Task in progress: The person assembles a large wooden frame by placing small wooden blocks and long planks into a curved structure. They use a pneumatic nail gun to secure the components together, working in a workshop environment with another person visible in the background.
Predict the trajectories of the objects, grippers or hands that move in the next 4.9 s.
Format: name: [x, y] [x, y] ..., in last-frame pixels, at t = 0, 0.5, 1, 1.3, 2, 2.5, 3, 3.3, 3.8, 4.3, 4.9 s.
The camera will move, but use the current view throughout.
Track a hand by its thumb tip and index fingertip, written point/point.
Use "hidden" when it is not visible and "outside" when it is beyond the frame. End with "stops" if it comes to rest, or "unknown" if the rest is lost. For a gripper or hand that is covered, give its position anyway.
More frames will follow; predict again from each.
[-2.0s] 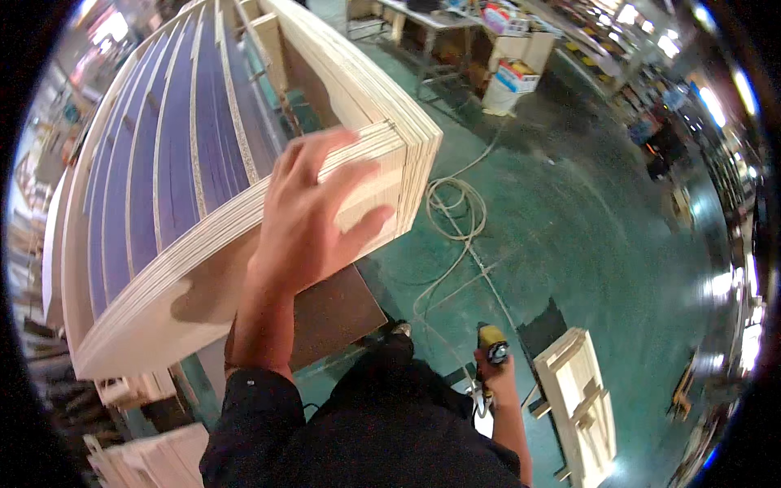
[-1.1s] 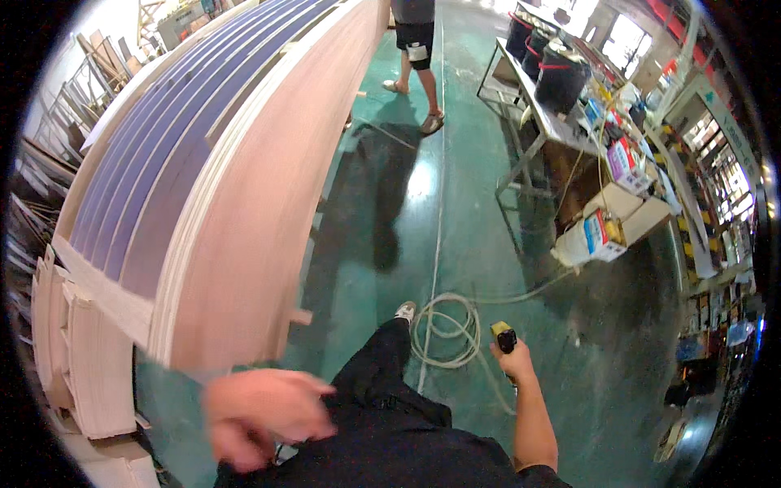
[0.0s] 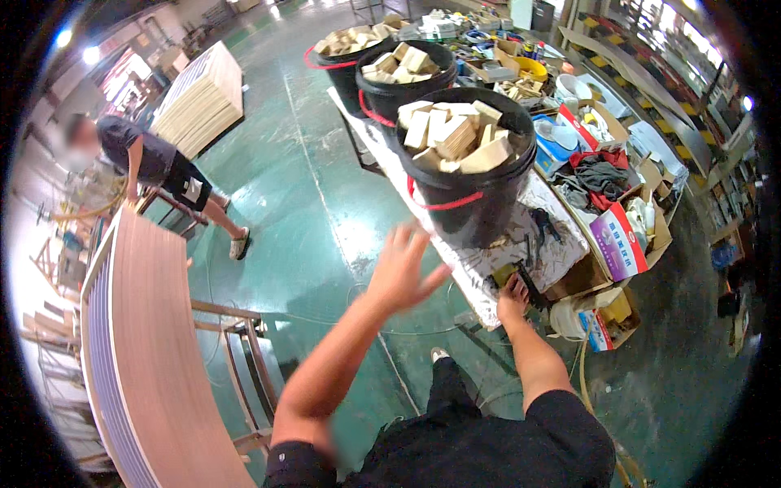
small plywood block: hidden hidden [414, 124] [336, 214] [261, 339] [176, 404] [128, 466] outside outside outside outside
small plywood block: hidden hidden [421, 105] [345, 201] [288, 327] [185, 380] [108, 395] [107, 387] [125, 381] stops
handful of plywood blocks: hidden hidden hidden [446, 113] [313, 97] hidden hidden hidden hidden hidden hidden
left hand: [445, 271]/[430, 231] [502, 165]/[489, 142] [392, 126]/[399, 106] [320, 210]/[340, 199] [258, 343]/[268, 324] [186, 411]/[181, 387] [153, 480]/[150, 478] outside outside stops
right hand: [503, 290]/[515, 272] [554, 203]/[562, 193] [447, 104]/[462, 101] [432, 127]/[451, 104] [308, 75]/[315, 72] [208, 169]/[208, 159] [109, 386]/[112, 384] [112, 384]/[106, 382] [131, 371]/[122, 369] [132, 369]/[122, 362] [133, 377]/[124, 365]

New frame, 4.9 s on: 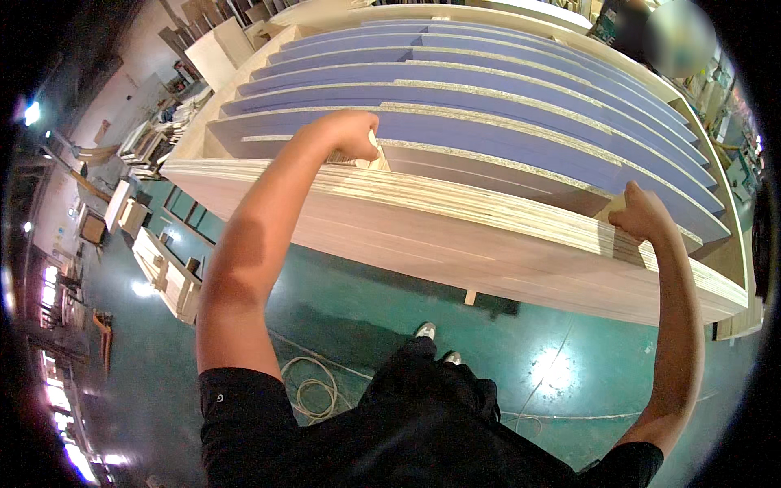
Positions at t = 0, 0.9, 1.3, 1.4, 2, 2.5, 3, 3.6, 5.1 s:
yellow pneumatic nail gun: hidden hidden hidden hidden hidden hidden outside outside [357, 131]
small plywood block: [373, 152] [371, 148] [358, 156] [364, 147] [364, 147] [364, 147] hidden hidden [327, 144]
small plywood block: [616, 210] [621, 207] [634, 211] stops
left hand: [373, 157]/[372, 135] [355, 143]/[361, 123] [344, 155]/[354, 129] [362, 138]/[357, 117] [353, 163]/[352, 133] [415, 156]/[406, 125] [447, 111]/[443, 77] [294, 129]/[289, 97] [299, 190]/[327, 137]
right hand: [617, 217]/[631, 199] [620, 192]/[625, 187] [647, 351]/[660, 341] [591, 419]/[595, 416] [456, 486]/[455, 485] outside outside outside [348, 159]/[346, 132]

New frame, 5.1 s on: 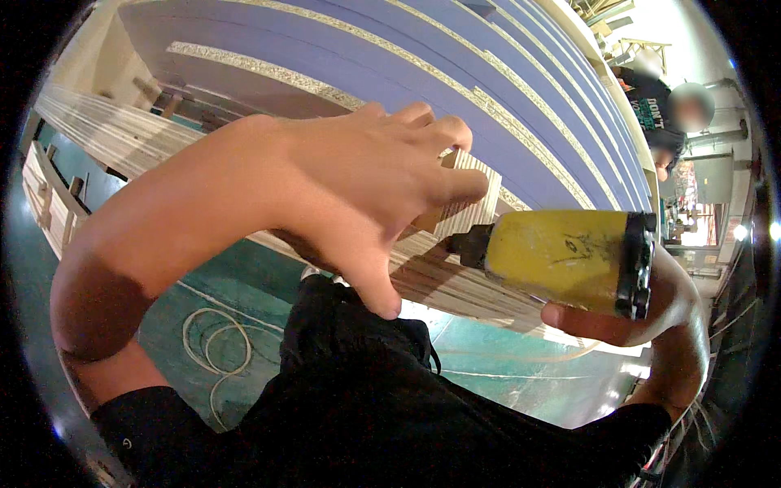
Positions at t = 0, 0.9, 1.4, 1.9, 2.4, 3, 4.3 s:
yellow pneumatic nail gun: [564, 259] [564, 257] [656, 319] [638, 336] [635, 329] [633, 329] [403, 466]
small plywood block: [461, 195] [463, 196] [481, 192] stops
small plywood block: [625, 329] [625, 329] [625, 329] [625, 329] [610, 298] [609, 299] [615, 299]
left hand: [379, 270]/[468, 183] [369, 272]/[459, 188] [395, 235]/[446, 137] [581, 331]/[619, 274] [580, 333]/[614, 290] [583, 331]/[604, 290] [575, 289]/[599, 273]
right hand: [555, 323]/[550, 249] [557, 327]/[553, 271] [640, 349]/[660, 308] [637, 355]/[637, 328] [630, 353]/[640, 320] [635, 358]/[629, 320] [400, 464]/[399, 467]

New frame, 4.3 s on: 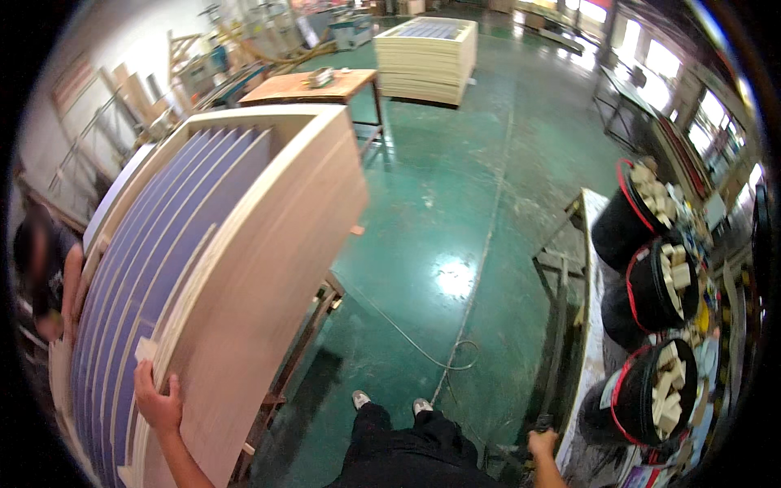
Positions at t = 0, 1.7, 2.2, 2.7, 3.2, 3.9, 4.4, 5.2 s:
left hand: [167, 381]/[145, 362] [172, 370]/[148, 357] [173, 443]/[137, 409] [174, 454]/[144, 429] stops
right hand: [535, 434]/[544, 429] [415, 373]/[415, 366] [190, 360]/[166, 335] [198, 372]/[183, 337] [196, 375]/[181, 341] [190, 375]/[179, 342] stops

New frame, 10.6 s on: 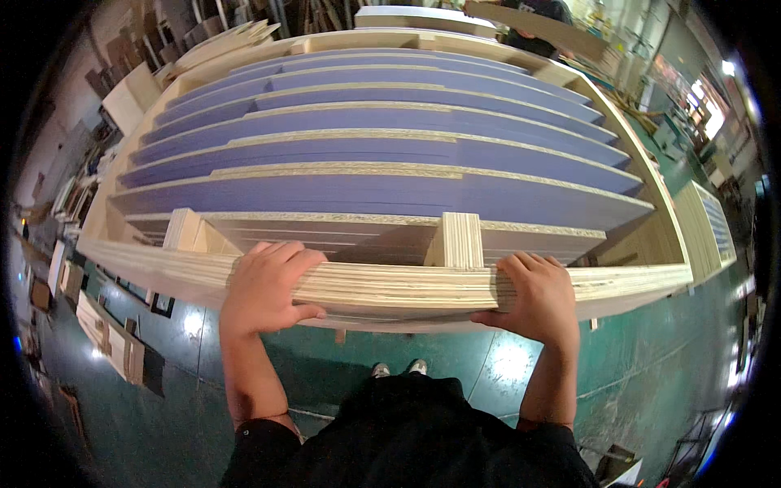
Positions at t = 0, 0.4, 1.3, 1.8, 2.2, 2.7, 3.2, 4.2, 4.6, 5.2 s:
long purple-faced plank: hidden hidden hidden hidden hidden hidden hidden [385, 40] [374, 65] [272, 165]
left hand: [321, 318]/[316, 261] [322, 314]/[320, 263] [328, 318]/[326, 262] [201, 266]/[195, 231] [198, 260]/[191, 231] [183, 264]/[183, 236] [192, 262]/[189, 234] [219, 178]/[220, 124] [257, 96]/[259, 53] [200, 184]/[201, 172]
right hand: [481, 317]/[505, 274] [479, 317]/[506, 273] [488, 325]/[510, 275] [467, 255]/[492, 222] [431, 236]/[452, 225] [413, 229]/[436, 223] [424, 229]/[442, 223] [474, 73]/[464, 29] [477, 95]/[486, 58] [449, 195]/[453, 175]

